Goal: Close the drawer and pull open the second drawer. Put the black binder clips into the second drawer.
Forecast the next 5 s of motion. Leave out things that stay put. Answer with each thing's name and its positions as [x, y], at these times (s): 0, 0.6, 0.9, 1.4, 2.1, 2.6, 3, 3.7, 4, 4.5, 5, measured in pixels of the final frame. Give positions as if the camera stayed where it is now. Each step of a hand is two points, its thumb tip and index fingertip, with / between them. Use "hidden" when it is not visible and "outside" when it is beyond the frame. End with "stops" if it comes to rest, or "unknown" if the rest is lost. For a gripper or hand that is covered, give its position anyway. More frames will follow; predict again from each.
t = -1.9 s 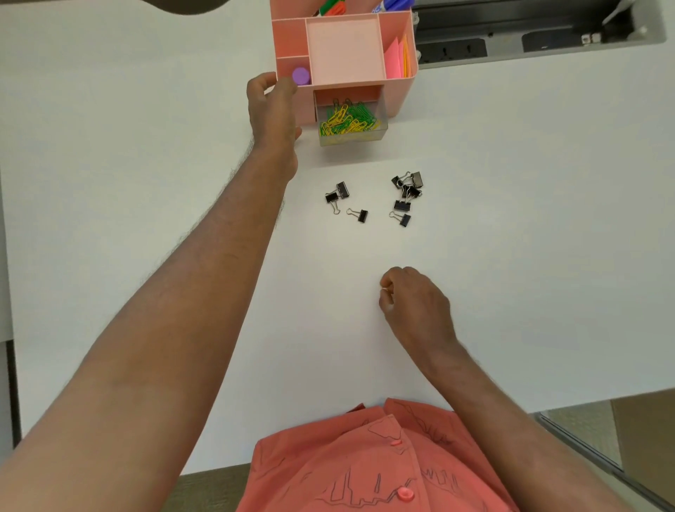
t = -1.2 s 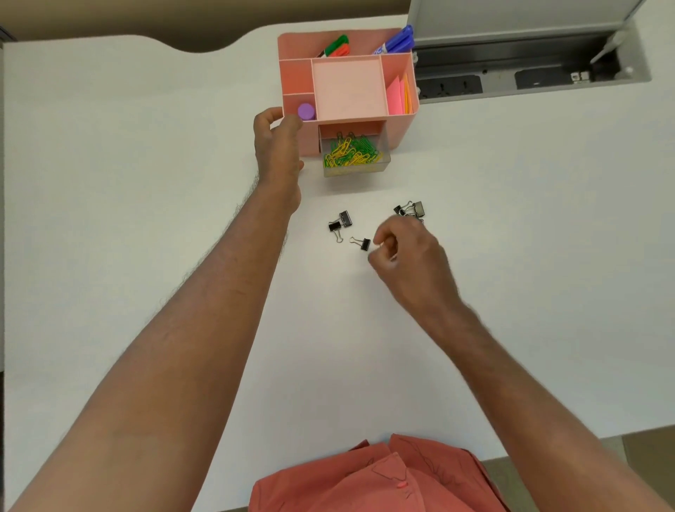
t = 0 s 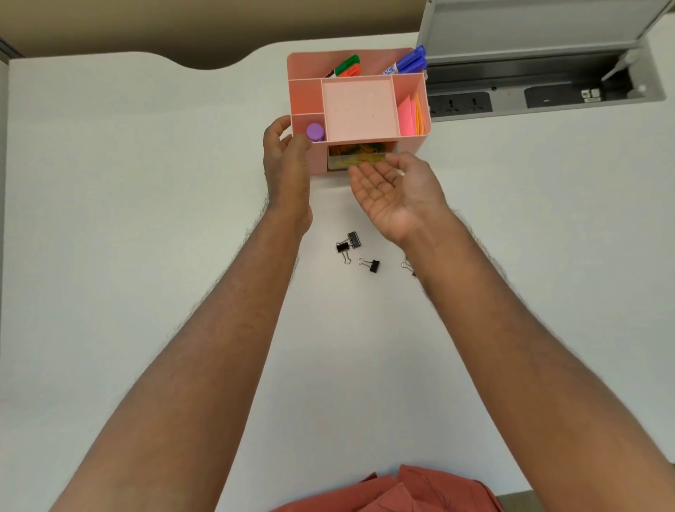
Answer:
clear second drawer: hidden [356, 164] [355, 163] [359, 183] [363, 188] stops
black binder clip: [353, 240] [353, 240] [353, 240] [353, 240] [353, 240] [346, 247] [349, 250] [345, 202] [356, 178] [376, 177] [376, 177]
black binder clip: [343, 248] [343, 248] [343, 248] [343, 248] [343, 248] hidden hidden [336, 211] [338, 208] [341, 203] [345, 198]
black binder clip: [414, 256] [414, 256] [414, 256] [414, 256] [414, 256] [413, 256] [416, 264] hidden hidden hidden [400, 176]
black binder clip: [411, 269] [411, 269] [411, 269] [411, 269] [411, 269] [416, 270] [416, 274] [418, 283] [418, 285] [420, 294] [395, 181]
left hand: [312, 133]/[297, 122] [315, 130]/[298, 121] [315, 129]/[298, 120] [314, 134]/[298, 121] [341, 244]/[326, 208] [341, 257]/[351, 238] [334, 261]/[349, 242] [341, 219]/[349, 192] [339, 190]/[361, 168] [363, 228]/[373, 209] [370, 271]/[374, 261]
right hand: [379, 158]/[365, 159] [359, 200]/[358, 155] [360, 204]/[363, 157] [365, 235]/[363, 193] [433, 258]/[433, 225] [410, 279]/[408, 253] [413, 276]/[413, 264] [425, 295]/[412, 283] [427, 295]/[410, 283] [423, 294]/[400, 293] [396, 183]/[375, 174]

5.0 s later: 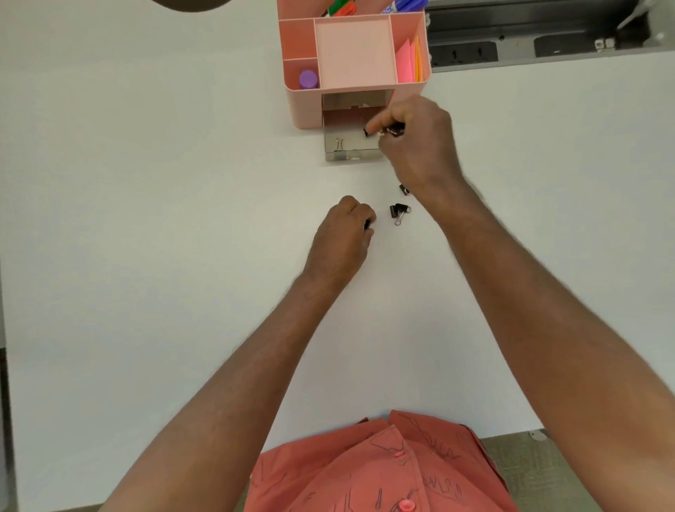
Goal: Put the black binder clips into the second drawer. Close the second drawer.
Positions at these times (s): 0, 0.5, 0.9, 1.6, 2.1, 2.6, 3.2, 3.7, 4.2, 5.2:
black binder clip: [404, 189] [404, 189] [404, 189] [404, 189] [395, 208] [382, 210] [382, 210] [385, 210] [356, 156] hidden
black binder clip: [425, 187] [425, 187] [425, 187] [435, 202] [416, 217] [385, 146] [373, 121] [372, 127] [374, 122] [374, 122]
black binder clip: [394, 211] [394, 211] [394, 211] [402, 210] [385, 212] [345, 160] hidden hidden hidden hidden
black binder clip: [402, 208] [402, 208] [402, 208] [411, 208] [392, 212] [357, 154] hidden hidden hidden hidden
black binder clip: [397, 128] [369, 130] hidden hidden hidden hidden hidden hidden hidden hidden
black binder clip: [390, 131] [346, 136] [346, 136] [346, 136] [346, 136] [346, 136] [346, 136] [346, 136] hidden hidden
left hand: [365, 229]/[369, 219] [354, 230]/[364, 221] [371, 222]/[379, 208] [392, 214]/[390, 204] [382, 217]/[383, 212] [351, 162]/[353, 149] [339, 141]/[351, 129] [387, 219]/[379, 200] [355, 163]/[359, 147] [308, 81]/[288, 74]
right hand: [392, 134]/[370, 125] [383, 134]/[370, 120] [427, 205]/[428, 170] [424, 216]/[437, 201] [393, 216]/[390, 206] [381, 156]/[380, 151] [382, 126]/[366, 120] [392, 128]/[376, 120] [395, 224]/[391, 200] [382, 167]/[373, 162]

